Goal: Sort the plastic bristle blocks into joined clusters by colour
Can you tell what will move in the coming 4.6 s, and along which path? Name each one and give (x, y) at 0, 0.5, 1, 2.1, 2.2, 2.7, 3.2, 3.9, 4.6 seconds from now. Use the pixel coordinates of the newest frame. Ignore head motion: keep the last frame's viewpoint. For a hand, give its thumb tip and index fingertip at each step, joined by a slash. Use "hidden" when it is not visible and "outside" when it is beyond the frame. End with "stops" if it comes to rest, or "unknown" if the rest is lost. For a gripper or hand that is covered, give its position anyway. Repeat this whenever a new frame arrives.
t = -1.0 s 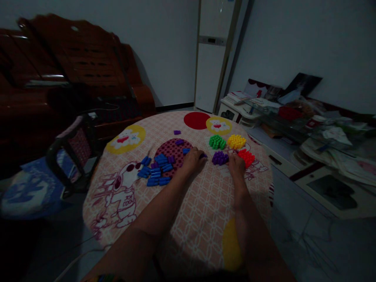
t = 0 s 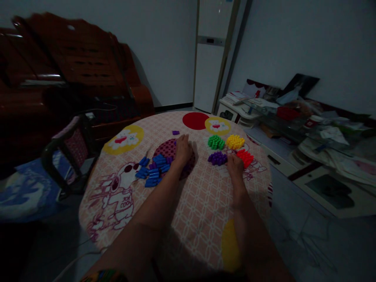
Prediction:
purple bristle block: (188, 144) (193, 145) (218, 161) hidden hidden hidden hidden hidden hidden
purple bristle block: (176, 132) (176, 132) (176, 132) hidden hidden (183, 139) (208, 152) (211, 154) hidden
purple bristle block: (169, 160) (169, 160) (169, 160) (169, 160) (169, 160) (169, 160) (169, 160) (169, 160) (187, 161)
left hand: (190, 145)/(191, 137) (189, 146)/(190, 144) (219, 167)/(220, 167) (181, 137)/(181, 131) (180, 138)/(180, 136) (185, 143)/(184, 142) (207, 154)/(211, 150) (208, 155)/(215, 150) (173, 162)/(170, 158)

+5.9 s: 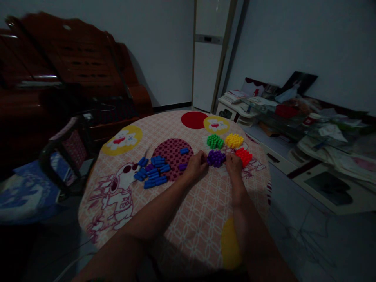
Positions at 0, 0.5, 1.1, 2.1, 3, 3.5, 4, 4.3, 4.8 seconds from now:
purple bristle block: (183, 167) (183, 167) (191, 159) hidden hidden hidden hidden hidden hidden
purple bristle block: (149, 168) (149, 168) (149, 168) (149, 168) (179, 162) (198, 159) (210, 158) (220, 158) hidden
left hand: (207, 164)/(207, 160) (205, 163)/(207, 158) (191, 165)/(192, 161) (197, 161)/(200, 152) (150, 167)/(149, 165) (197, 163)/(196, 160) (209, 162)/(211, 159) (219, 161)/(221, 157) (226, 160)/(227, 160)

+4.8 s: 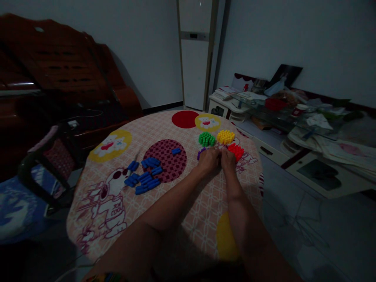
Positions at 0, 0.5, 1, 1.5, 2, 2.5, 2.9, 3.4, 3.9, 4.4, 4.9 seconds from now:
blue bristle block: hidden hidden hidden (183, 162) (214, 174) (219, 170) (220, 171) (221, 173) stops
blue bristle block: hidden hidden hidden hidden (144, 179) (144, 179) (169, 176) (199, 172) (208, 176) (215, 173) (218, 171)
left hand: (218, 157)/(219, 157) (204, 161)/(206, 158) (152, 164)/(157, 157) (184, 168)/(186, 160) (215, 174)/(213, 174) (187, 168)/(190, 162) (146, 175)/(148, 174) (194, 171)/(197, 168) (206, 173)/(210, 170) (212, 177)/(217, 175) (214, 176)/(218, 172)

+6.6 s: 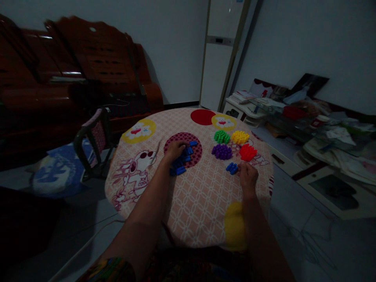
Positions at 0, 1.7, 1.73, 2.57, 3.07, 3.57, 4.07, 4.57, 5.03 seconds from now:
blue bristle block: (193, 143) (193, 143) (193, 143) (193, 143) (193, 143) (196, 147) (199, 149) (234, 169) (238, 169)
blue bristle block: (188, 151) (213, 166) (216, 167) (225, 163) (228, 164) (228, 166) (228, 166) hidden hidden
left hand: (184, 146)/(189, 145) (209, 167)/(217, 163) (211, 169)/(219, 165) (224, 167)/(227, 161) (227, 171)/(231, 159) (204, 150)/(207, 145) (193, 152)/(196, 150) (226, 175)/(229, 170) (232, 176)/(234, 172)

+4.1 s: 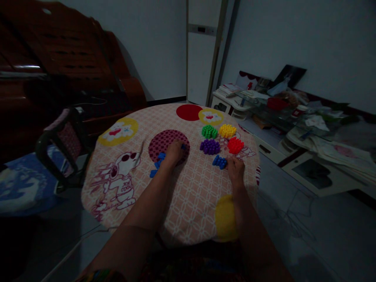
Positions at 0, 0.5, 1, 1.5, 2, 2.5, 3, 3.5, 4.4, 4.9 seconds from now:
blue bristle block: (183, 147) (215, 165) (220, 165) (217, 165) hidden hidden hidden hidden hidden hidden
blue bristle block: hidden hidden hidden hidden hidden hidden hidden (197, 163) (212, 164) (214, 165)
blue bristle block: (171, 161) (171, 161) (171, 161) (171, 161) (174, 159) (183, 160) stops
left hand: (180, 150)/(183, 147) (214, 170)/(218, 165) (220, 171)/(222, 167) (214, 168)/(216, 164) (171, 162)/(175, 158) (173, 154)/(176, 147) (160, 166)/(157, 166) (197, 163)/(201, 159) (215, 170)/(213, 165) (217, 177)/(215, 159)

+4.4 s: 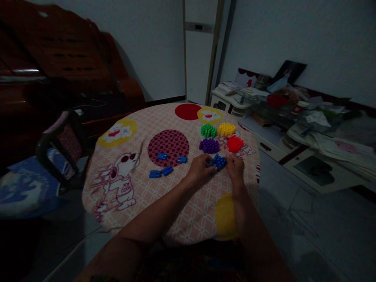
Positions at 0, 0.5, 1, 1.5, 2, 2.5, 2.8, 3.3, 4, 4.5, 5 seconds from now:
blue bristle block: (162, 157) (162, 157) (162, 157) (162, 154) (163, 152) (211, 157) (214, 157) hidden hidden hidden hidden
blue bristle block: (182, 159) (182, 159) (182, 159) (182, 159) (182, 159) (182, 159) (182, 159) (186, 159) (191, 159) (209, 161) (210, 162)
left hand: (215, 169)/(212, 163) (217, 175)/(214, 158) (220, 175)/(215, 156) (173, 152)/(171, 147) (167, 156)/(165, 153) (213, 157)/(213, 156) (213, 156)/(215, 156) (194, 160)/(196, 155) (190, 163)/(192, 158) (209, 167)/(210, 160) (208, 169)/(210, 163)

